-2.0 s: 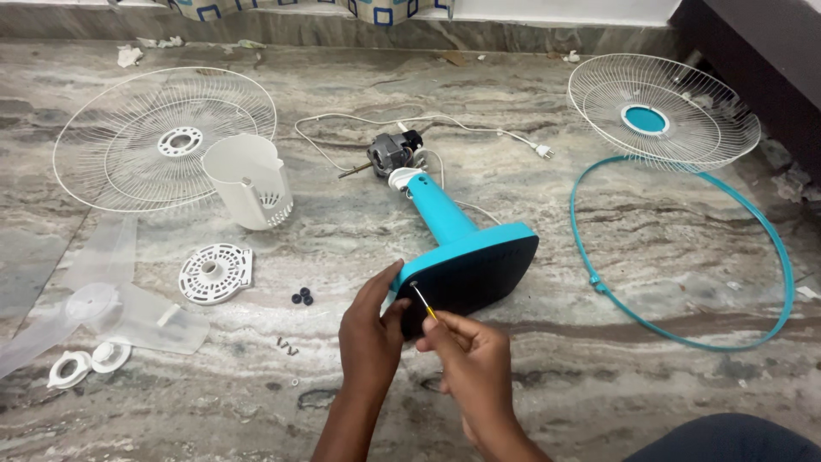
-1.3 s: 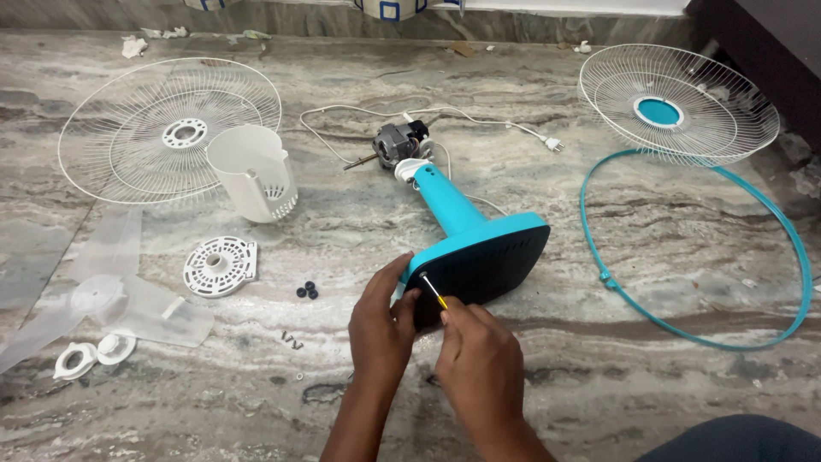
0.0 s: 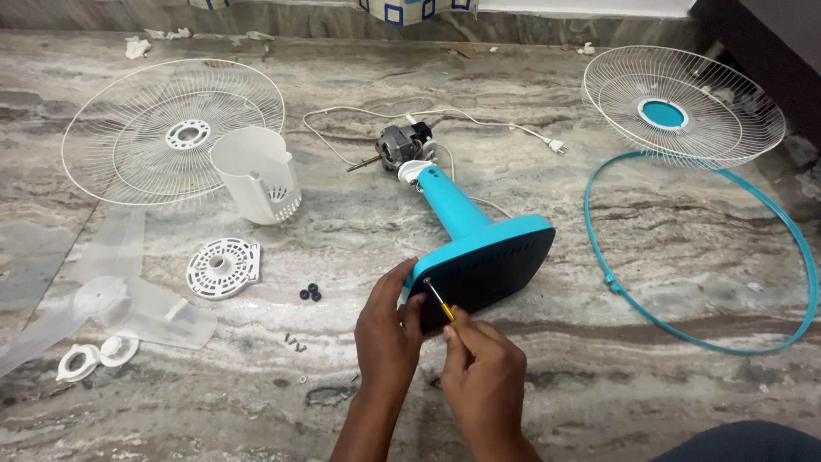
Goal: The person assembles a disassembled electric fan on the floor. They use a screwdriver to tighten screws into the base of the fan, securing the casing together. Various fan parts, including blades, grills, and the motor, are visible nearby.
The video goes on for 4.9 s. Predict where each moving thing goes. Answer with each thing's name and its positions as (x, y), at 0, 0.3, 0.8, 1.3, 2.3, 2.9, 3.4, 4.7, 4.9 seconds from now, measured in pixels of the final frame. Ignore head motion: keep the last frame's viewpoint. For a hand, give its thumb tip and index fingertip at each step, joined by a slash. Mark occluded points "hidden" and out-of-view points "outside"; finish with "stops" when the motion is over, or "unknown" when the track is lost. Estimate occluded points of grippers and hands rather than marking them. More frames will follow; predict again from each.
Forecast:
yellow-handled screwdriver: (448, 311) (447, 313) (449, 311) (449, 316) (450, 310) (451, 309) (450, 308) (477, 303) (472, 300)
right hand: (450, 330)/(453, 308) (434, 326)/(441, 317) (450, 324)/(452, 305) (467, 328)/(450, 314) (447, 327)/(463, 304) (464, 319)/(458, 309) (458, 314)/(457, 307) (449, 310)/(454, 307) (443, 305)/(449, 298)

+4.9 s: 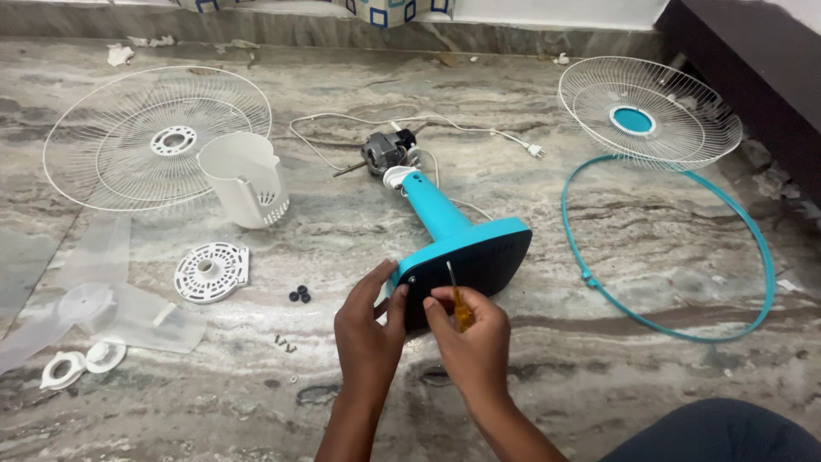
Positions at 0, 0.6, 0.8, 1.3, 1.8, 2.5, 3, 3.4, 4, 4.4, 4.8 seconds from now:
yellow-handled screwdriver: (457, 295) (439, 279) (434, 278) (433, 278) (435, 278) (440, 279) (435, 280) (437, 282) (439, 280) (439, 279) (447, 282)
right hand: (429, 301)/(434, 294) (414, 281)/(420, 280) (414, 278)/(419, 278) (413, 281)/(420, 279) (413, 280)/(419, 281) (412, 283)/(423, 279) (414, 282)/(419, 280) (416, 282)/(420, 281) (415, 281)/(425, 275) stops

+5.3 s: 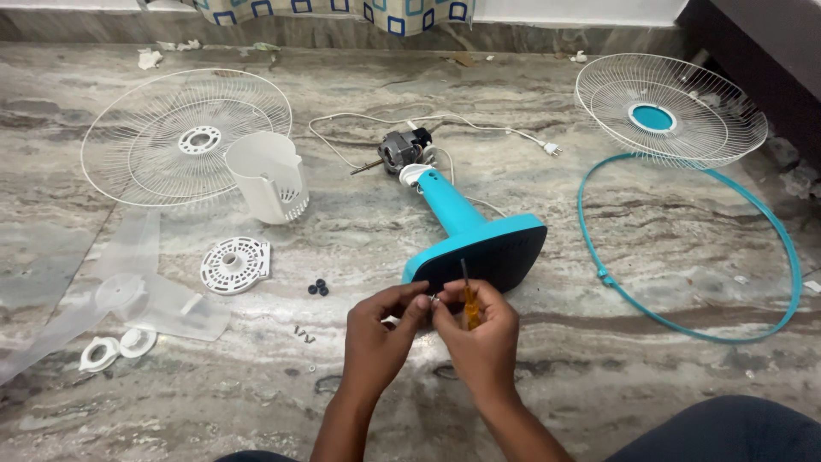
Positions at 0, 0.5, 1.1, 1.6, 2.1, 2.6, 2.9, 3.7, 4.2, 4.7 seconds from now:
yellow-handled screwdriver: (468, 293) (438, 342) (414, 346) (409, 342) (402, 344) (396, 347) (396, 347) (468, 344) (455, 365) (469, 359)
small metal screw: (434, 299) (396, 332) (357, 366) stops
black rubber foot: (323, 291) (323, 291) (323, 291) (323, 291) hidden hidden hidden (432, 367) hidden hidden
left hand: (425, 298)/(424, 287) (373, 321)/(376, 321) (293, 313)/(285, 308) (314, 319)/(317, 320) (315, 283)/(322, 283) (317, 285)/(321, 295) (322, 284)/(323, 288) (432, 375)/(431, 365) (425, 393)/(422, 388) (422, 395)/(417, 387)
right hand: (436, 301)/(446, 288) (408, 354)/(416, 340) (395, 364)/(401, 355) (389, 358)/(393, 352) (386, 361)/(389, 355) (379, 363)/(383, 358) (381, 366)/(385, 359) (444, 378)/(444, 369) (452, 393)/(456, 383) (462, 382)/(464, 370)

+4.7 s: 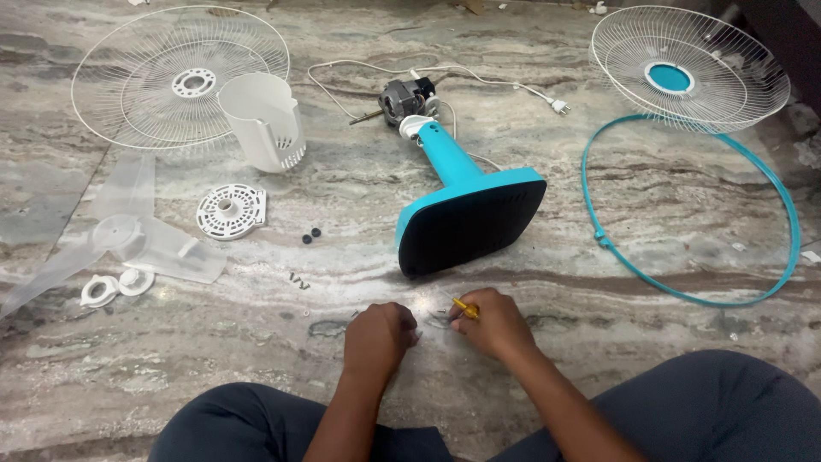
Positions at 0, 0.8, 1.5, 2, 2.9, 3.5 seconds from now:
yellow-handled screwdriver: (460, 305) (475, 268) (466, 268) (468, 265) stops
left hand: (416, 335)/(411, 328) (424, 291)/(423, 280) (434, 288)/(433, 285) (435, 285)/(432, 278) (430, 280)/(434, 277) (431, 281)/(428, 274)
right hand: (453, 326)/(455, 315) (444, 288)/(449, 281) (442, 287)/(442, 281) (440, 284)/(440, 280) stops

